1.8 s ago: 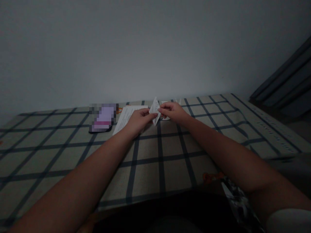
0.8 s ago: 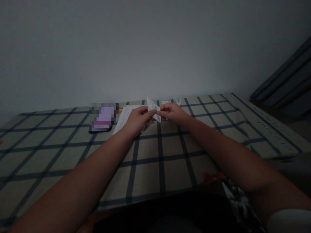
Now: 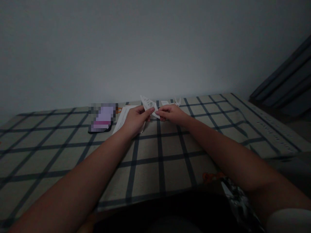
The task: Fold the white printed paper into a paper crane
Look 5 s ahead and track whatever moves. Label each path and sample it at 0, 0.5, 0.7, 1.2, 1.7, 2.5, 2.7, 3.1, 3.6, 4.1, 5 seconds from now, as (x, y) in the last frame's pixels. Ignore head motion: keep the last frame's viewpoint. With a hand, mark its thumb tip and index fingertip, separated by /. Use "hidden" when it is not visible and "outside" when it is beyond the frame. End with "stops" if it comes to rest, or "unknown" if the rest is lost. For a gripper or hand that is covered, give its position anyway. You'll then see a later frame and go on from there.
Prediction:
folded white printed paper: (150, 106) (149, 106) (149, 106) (147, 105) (148, 106) (147, 106) (148, 106) (149, 107) (150, 112) (153, 113) (151, 110)
left hand: (155, 109)/(153, 114) (155, 109)/(153, 113) (155, 109)/(153, 113) (153, 107)/(151, 112) (154, 108)/(152, 112) (154, 108)/(152, 110) (154, 108)/(152, 109) (156, 109)/(154, 111) (151, 106)/(151, 110) (156, 110)/(154, 112) (152, 107)/(148, 109)
right hand: (156, 113)/(157, 117) (156, 113)/(157, 117) (156, 114)/(158, 118) (156, 114)/(158, 119) (156, 114)/(158, 119) (158, 115)/(157, 118) (159, 116)/(156, 117) (156, 114)/(157, 118) (158, 116)/(161, 120) (158, 114)/(161, 118) (157, 110)/(157, 108)

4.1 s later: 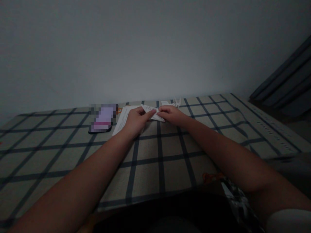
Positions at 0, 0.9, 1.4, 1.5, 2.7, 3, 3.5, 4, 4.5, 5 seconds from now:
folded white printed paper: (153, 113) (151, 110) (154, 112) (155, 112) (153, 112) (154, 111) (153, 109) (152, 108) stops
left hand: (156, 111)/(154, 113) (152, 107)/(148, 109) (156, 111)/(153, 111) (155, 112)/(153, 110) (155, 112)/(152, 110) (155, 111)/(153, 110) (158, 114)/(155, 107) (155, 112)/(151, 105) (155, 111)/(150, 100) (157, 112)/(150, 105)
right hand: (157, 114)/(160, 118) (157, 111)/(157, 108) (154, 120)/(155, 116) (155, 120)/(155, 116) (157, 114)/(156, 116) (156, 112)/(158, 113) (157, 111)/(159, 113) (158, 110)/(159, 112) (157, 110)/(161, 107) (158, 108)/(163, 106)

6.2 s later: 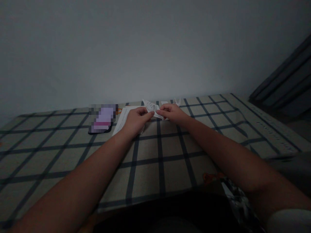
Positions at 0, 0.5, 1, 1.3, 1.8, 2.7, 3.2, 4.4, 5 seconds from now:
left hand: (154, 113)/(151, 117) (153, 111)/(150, 118) (156, 111)/(154, 115) (153, 109)/(151, 116) (155, 109)/(152, 114) (153, 110)/(151, 115) (155, 111)/(153, 116) (157, 112)/(154, 116) (157, 111)/(155, 112)

